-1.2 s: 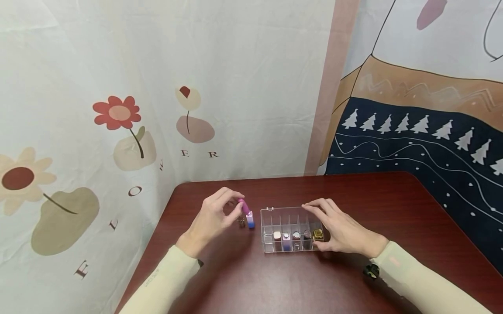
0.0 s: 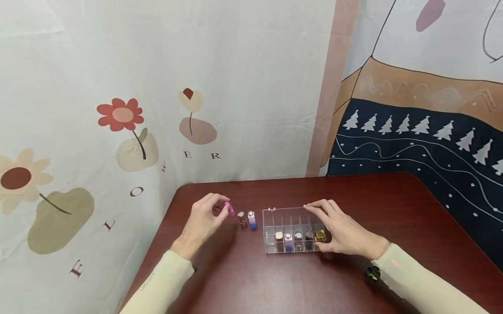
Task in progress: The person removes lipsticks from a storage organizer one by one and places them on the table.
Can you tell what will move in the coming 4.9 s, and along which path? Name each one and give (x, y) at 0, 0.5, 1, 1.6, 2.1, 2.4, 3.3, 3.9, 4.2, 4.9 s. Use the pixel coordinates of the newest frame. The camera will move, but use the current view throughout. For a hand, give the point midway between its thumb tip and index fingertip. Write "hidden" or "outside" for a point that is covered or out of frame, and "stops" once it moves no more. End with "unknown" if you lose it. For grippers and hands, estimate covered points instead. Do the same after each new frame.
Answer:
pink lipstick: (230, 209) (231, 216) (231, 219) (231, 220) (231, 222) (229, 218) stops
left hand: (221, 206) (222, 211) (223, 214) (224, 216) (224, 217) (226, 212) (259, 227) (270, 233) (272, 234) (273, 236)

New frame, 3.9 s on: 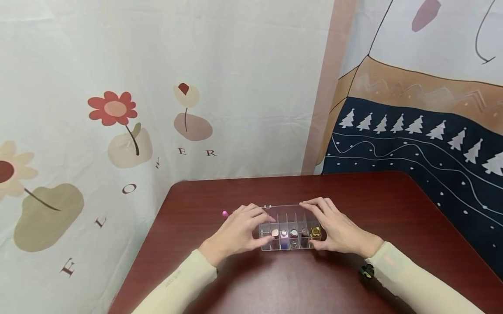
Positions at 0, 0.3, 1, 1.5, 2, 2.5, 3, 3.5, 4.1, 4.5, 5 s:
brown lipstick with rose-gold top: (275, 237) (275, 237) (276, 237) (275, 237) (276, 236) (274, 235) (273, 234) (271, 231) (268, 227) (263, 223) (256, 219)
left hand: (266, 231) (268, 232) (270, 234) (269, 235) (269, 234) (267, 232) (267, 231) (265, 228) (258, 222) (252, 217) (243, 213)

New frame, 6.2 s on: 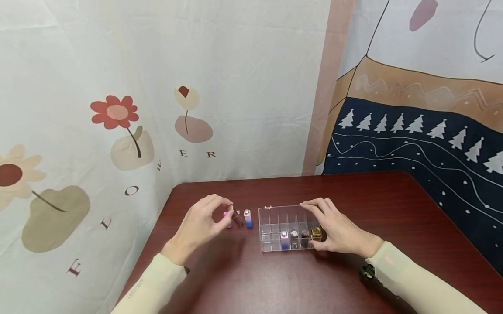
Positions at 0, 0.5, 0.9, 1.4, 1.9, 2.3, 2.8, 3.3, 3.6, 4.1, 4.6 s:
brown lipstick with rose-gold top: (236, 216) (225, 210) (217, 206) (212, 208) (216, 215) stops
left hand: (222, 210) (211, 205) (202, 201) (199, 204) (203, 210) (206, 215) (208, 217) (209, 217) (208, 216) (211, 208) (225, 209)

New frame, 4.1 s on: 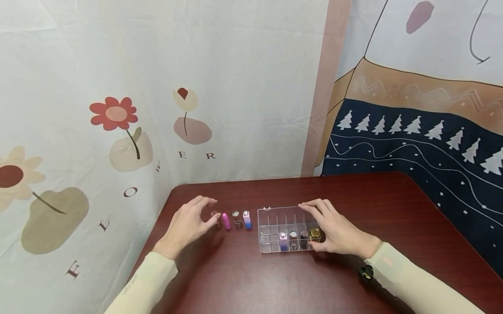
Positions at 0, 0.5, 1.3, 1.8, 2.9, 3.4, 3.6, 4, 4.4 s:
left hand: (210, 210) (224, 210) (248, 220) (259, 227) (276, 238) stops

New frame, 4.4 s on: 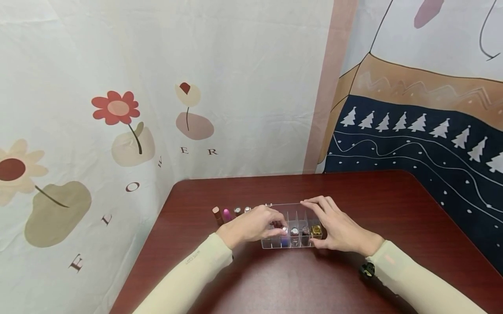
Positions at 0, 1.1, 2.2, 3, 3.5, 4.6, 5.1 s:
pink-and-blue gradient lipstick: (284, 236) (281, 230) (267, 217) (254, 211) (247, 212) (246, 220) (244, 225)
left hand: (279, 234) (275, 228) (258, 214) (246, 209) (239, 210) (238, 219) (239, 223)

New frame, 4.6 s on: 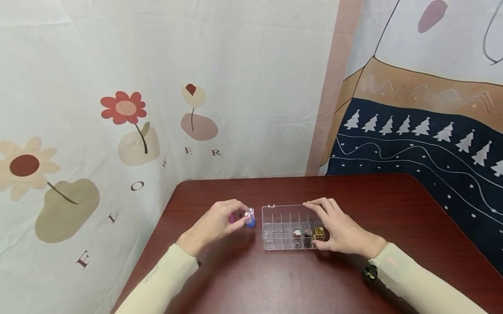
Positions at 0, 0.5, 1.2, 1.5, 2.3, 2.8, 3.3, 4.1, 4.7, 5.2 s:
left hand: (242, 219) (242, 223) (242, 227) (242, 227) (244, 221) (261, 222) (276, 227) (296, 235) stops

